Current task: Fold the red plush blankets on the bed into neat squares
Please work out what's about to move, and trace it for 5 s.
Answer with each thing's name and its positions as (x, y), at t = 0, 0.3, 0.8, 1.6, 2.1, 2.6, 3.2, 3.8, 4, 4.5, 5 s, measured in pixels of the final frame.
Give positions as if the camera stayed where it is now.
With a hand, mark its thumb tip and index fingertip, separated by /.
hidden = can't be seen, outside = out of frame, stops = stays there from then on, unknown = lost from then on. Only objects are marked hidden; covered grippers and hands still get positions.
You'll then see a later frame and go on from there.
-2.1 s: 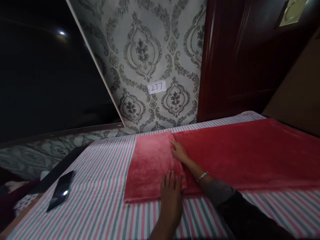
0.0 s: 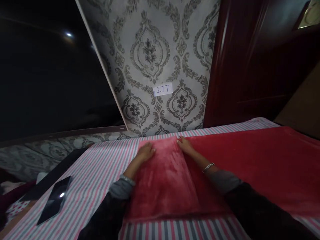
red plush blanket: (220, 163) (213, 161) (206, 160) (220, 168) (227, 173) (238, 183) (244, 191) (245, 190) (240, 186) (239, 185) (234, 179)
left hand: (154, 149)/(153, 145) (160, 146)/(158, 141) (162, 147)/(161, 140) (164, 159)/(162, 150) (151, 165)/(149, 156) (168, 187)/(166, 171) (157, 196)/(152, 179) (177, 219)/(172, 194) (177, 225)/(173, 199) (170, 185)/(164, 168) (169, 186)/(163, 169)
right hand: (177, 140)/(177, 135) (177, 143)/(174, 138) (166, 150)/(169, 142) (169, 159)/(168, 150) (170, 162)/(170, 153) (172, 188)/(171, 172) (173, 189)/(173, 173) (174, 192)/(169, 177) (175, 195)/(171, 179) (182, 203)/(177, 185) (175, 170)/(174, 158)

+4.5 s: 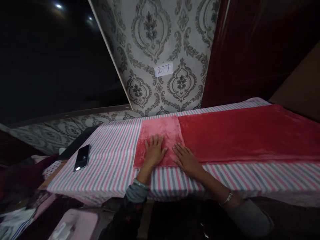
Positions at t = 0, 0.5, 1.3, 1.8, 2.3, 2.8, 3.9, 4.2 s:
red plush blanket: (213, 137) (211, 136) (208, 136) (206, 133) (204, 133) (207, 134) (213, 135) (213, 135)
left hand: (166, 148)/(162, 137) (165, 149)/(162, 139) (153, 140)/(150, 134) (164, 126)/(164, 120) (151, 126)/(149, 122) (157, 145)/(157, 136) (158, 151)/(157, 140) (156, 150)/(156, 140)
right hand: (175, 159)/(172, 149) (170, 139)/(170, 131) (172, 142)/(171, 134) (169, 124)/(167, 119) (169, 127)/(168, 122) (166, 138)/(166, 129) (174, 166)/(170, 153) (178, 167)/(175, 153)

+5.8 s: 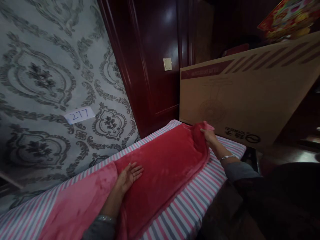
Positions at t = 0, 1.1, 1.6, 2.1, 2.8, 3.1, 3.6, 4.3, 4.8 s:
red plush blanket: (150, 175) (137, 198) (136, 195) (136, 196) (137, 196) (133, 193) (130, 197) (130, 196) (129, 192)
left hand: (132, 164)/(137, 162) (139, 149)/(139, 151) unknown
right hand: (196, 127)/(197, 129) (176, 199)/(157, 190) (176, 205)/(155, 196) (175, 207)/(154, 197) (170, 168)/(166, 157) (168, 174)/(165, 162) (189, 180)/(182, 175) (183, 182)/(176, 174) (188, 169)/(182, 167)

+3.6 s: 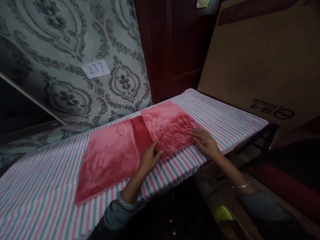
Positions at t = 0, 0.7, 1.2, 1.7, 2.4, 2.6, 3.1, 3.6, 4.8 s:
left hand: (161, 150)/(158, 140) (161, 139)/(163, 133) (160, 141)/(162, 140) (159, 148)/(162, 146) (159, 148)/(163, 147) (160, 153)/(164, 150) (162, 152)/(165, 147) (159, 154)/(164, 152) (156, 118)/(149, 113)
right hand: (194, 138)/(188, 134) (188, 139)/(182, 133) (195, 131)/(189, 129) (199, 132)/(195, 130) (201, 130)/(197, 130) (203, 133)/(198, 132) (182, 143)/(175, 139) (172, 141)/(166, 136) (161, 153)/(153, 146)

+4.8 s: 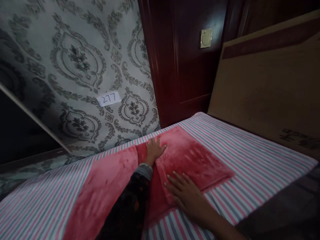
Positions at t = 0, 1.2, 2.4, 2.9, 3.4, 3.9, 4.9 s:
red plush blanket: (153, 179) (149, 174) (149, 172) (150, 172) (152, 177) (152, 176) (153, 173)
left hand: (165, 145)/(158, 138) (180, 163)/(171, 151) (183, 169)/(172, 154) (183, 169)/(173, 155) (163, 148)/(158, 141) unknown
right hand: (173, 197)/(163, 185) (184, 161)/(178, 151) (193, 145)/(192, 137) (197, 153)/(194, 144) (166, 143)/(162, 137) (179, 134)/(178, 130) (205, 169)/(200, 158)

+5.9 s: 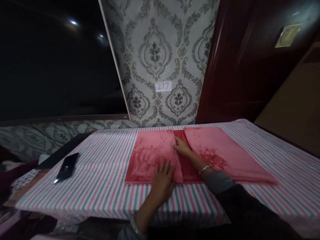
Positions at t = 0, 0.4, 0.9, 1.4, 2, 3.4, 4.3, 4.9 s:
left hand: (171, 183)/(174, 166) (171, 176)/(176, 167) (173, 177)/(178, 167) (153, 156)/(150, 147) (147, 147)/(143, 140) (148, 138)/(147, 133) (145, 156)/(143, 148) (170, 166)/(171, 155)

